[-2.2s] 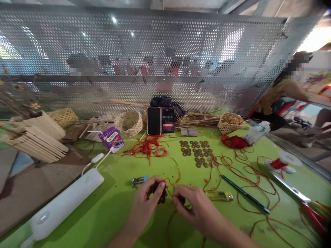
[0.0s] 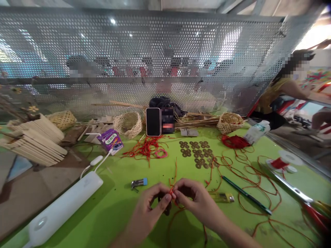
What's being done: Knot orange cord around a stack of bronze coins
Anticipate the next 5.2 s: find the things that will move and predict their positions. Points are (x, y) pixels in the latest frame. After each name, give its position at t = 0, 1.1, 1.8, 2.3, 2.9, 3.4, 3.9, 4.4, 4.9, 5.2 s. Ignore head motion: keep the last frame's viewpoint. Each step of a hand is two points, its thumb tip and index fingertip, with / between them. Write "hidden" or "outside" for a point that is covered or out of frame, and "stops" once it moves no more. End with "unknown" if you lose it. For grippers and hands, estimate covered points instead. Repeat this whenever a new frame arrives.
stack of bronze coins: (167, 205) (180, 197) (172, 208) (163, 208) (162, 199) (161, 200) (160, 200) (162, 207) (164, 206) (166, 207)
orange cord: (173, 197) (175, 194) (173, 196) (171, 195) (174, 194) (174, 195) (173, 200) (177, 206) (179, 204) (180, 205)
left hand: (174, 196)/(174, 203) (169, 201)/(175, 197) (177, 197)/(178, 200) (171, 192)/(169, 197) (171, 194)/(173, 196) (171, 197)/(172, 202) (171, 197)/(172, 200) (174, 207)/(176, 214) (174, 207)/(176, 212) (177, 210)/(176, 215)
right hand: (173, 193)/(172, 195) (175, 188)/(178, 198) (174, 192)/(178, 202) (173, 194)/(173, 204) (176, 194)/(179, 205) (178, 184)/(176, 194) (172, 201)/(171, 199) (177, 199)/(179, 199) (195, 167)/(196, 169) (195, 163)/(196, 164)

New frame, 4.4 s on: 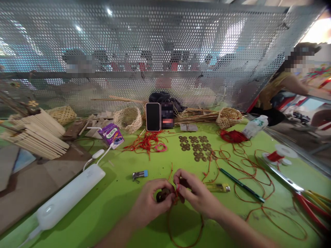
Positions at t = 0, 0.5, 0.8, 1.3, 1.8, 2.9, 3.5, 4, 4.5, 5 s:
stack of bronze coins: (162, 196) (164, 195) (165, 196) (156, 186) (157, 187) (161, 192) (161, 192) (161, 190) (159, 190) (163, 192)
orange cord: (176, 194) (178, 193) (179, 194) (169, 186) (170, 186) (173, 187) (172, 189) (173, 187) (170, 186) (173, 188)
left hand: (173, 195)/(174, 201) (173, 196)/(175, 200) (176, 198)/(175, 202) (166, 180)/(165, 184) (166, 181)/(166, 184) (168, 185)/(169, 190) (170, 187)/(170, 190) (169, 185)/(168, 189) (167, 184)/(167, 186) (171, 186)/(171, 190)
right hand: (176, 188)/(177, 188) (193, 159)/(194, 161) (193, 155)/(195, 156) (169, 193)/(169, 195) (175, 193)/(176, 198) (180, 187)/(183, 196) (176, 187)/(175, 190) (175, 184)/(174, 188) (173, 188)/(174, 191) (178, 184)/(174, 184)

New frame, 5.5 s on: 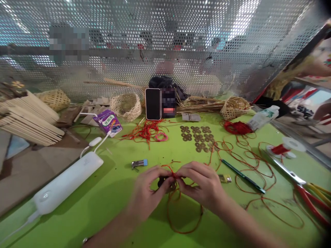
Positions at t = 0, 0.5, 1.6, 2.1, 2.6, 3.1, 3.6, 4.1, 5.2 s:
stack of bronze coins: (165, 183) (165, 182) (168, 186) (167, 183) (171, 192) (164, 183) (167, 187) (168, 187) (163, 183)
orange cord: (175, 181) (175, 180) (178, 186) (176, 182) (181, 189) (174, 181) (175, 184) (177, 186) (172, 180)
left hand: (173, 178)/(174, 181) (172, 176)/(173, 179) (175, 182)/(176, 187) (172, 179)/(174, 180) (178, 190)/(180, 195) (171, 178)/(172, 183) (172, 182)/(174, 188) (176, 184)/(177, 189) (170, 179)/(171, 183)
right hand: (180, 177)/(174, 179) (182, 174)/(176, 177) (186, 179)/(179, 182) (181, 176)/(176, 179) (188, 187)/(182, 189) (179, 181)/(175, 183) (183, 181)/(178, 185) (183, 183)/(177, 185) (177, 182)/(173, 185)

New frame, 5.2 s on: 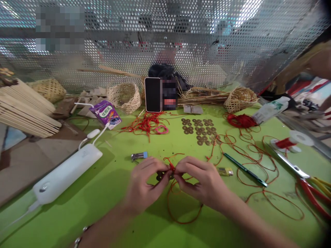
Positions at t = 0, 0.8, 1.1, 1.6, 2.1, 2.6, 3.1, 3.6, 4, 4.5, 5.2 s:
stack of bronze coins: (163, 176) (167, 178) (171, 180) (165, 176) (165, 174) (167, 177) (164, 176) (163, 176) (163, 176) (163, 176) (169, 182)
orange cord: (172, 174) (177, 176) (179, 179) (176, 175) (174, 174) (175, 175) (176, 175) (173, 174) (174, 176) (175, 174) (176, 179)
left hand: (170, 172)/(171, 176) (173, 174)/(176, 177) (177, 177)/(179, 182) (171, 173)/(175, 175) (171, 172)/(174, 175) (171, 173)/(175, 178) (171, 172)/(175, 177) (169, 172)/(172, 177) (169, 172)/(172, 177) (169, 172)/(172, 175) (174, 178)/(175, 184)
right hand: (178, 175)/(173, 178) (182, 173)/(177, 175) (184, 175)/(178, 179) (181, 170)/(177, 172) (179, 172)/(176, 174) (181, 175)/(178, 178) (183, 174)/(179, 175) (180, 172)/(175, 175) (182, 174)/(179, 179) (183, 179)/(181, 182) (179, 165)/(177, 166)

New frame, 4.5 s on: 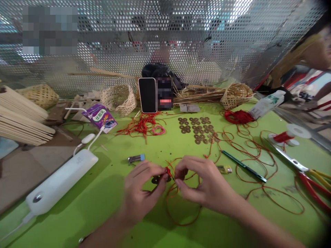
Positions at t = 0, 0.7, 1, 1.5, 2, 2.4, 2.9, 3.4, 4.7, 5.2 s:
stack of bronze coins: (159, 179) (166, 185) (164, 179) (163, 179) (159, 176) (160, 176) (171, 177) (170, 177) (164, 181) (162, 177)
left hand: (166, 175)/(168, 178) (171, 181)/(172, 187) (170, 177)/(172, 179) (170, 176)/(171, 182) (167, 172)/(169, 175) (168, 172)/(171, 175) (162, 178)/(169, 172) (165, 167)/(173, 165) (172, 172)/(167, 172) (169, 169)/(164, 169)
right hand: (180, 181)/(178, 184) (176, 167)/(173, 168) (180, 161)/(177, 162) (183, 158)/(179, 155) (171, 170)/(169, 171) (173, 171)/(172, 175) (170, 169)/(170, 178) (175, 168)/(176, 175) (169, 172)/(172, 178) (170, 178)/(174, 186)

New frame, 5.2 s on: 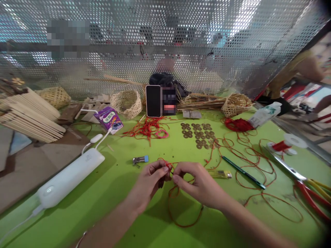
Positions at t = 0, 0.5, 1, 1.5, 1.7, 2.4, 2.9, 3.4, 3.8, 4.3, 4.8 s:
stack of bronze coins: (167, 176) (167, 178) (167, 178) (164, 184) (162, 184) (156, 181) (160, 176) (162, 179) (162, 180) (154, 171) (154, 173)
orange cord: (171, 174) (171, 173) (172, 173) (174, 175) (173, 174) (175, 181) (174, 178) (173, 177) (176, 179) (168, 169) (170, 169)
left hand: (173, 168)/(169, 169) (172, 171)/(169, 170) (172, 171)/(169, 168) (178, 176)/(174, 176) (175, 175)/(171, 174) (168, 182)/(169, 181) (171, 176)/(173, 176) (174, 177)/(175, 180) (177, 175)/(179, 179) (167, 165)/(167, 166) (167, 170)/(168, 167)
right hand: (174, 178)/(177, 185) (173, 179)/(179, 188) (176, 178)/(182, 188) (177, 176)/(182, 187) (178, 175)/(181, 184) (179, 183)/(187, 194) (180, 173)/(178, 170) (175, 170)/(173, 171) (175, 167)/(176, 169) (170, 169)/(170, 175) (174, 169)/(173, 175)

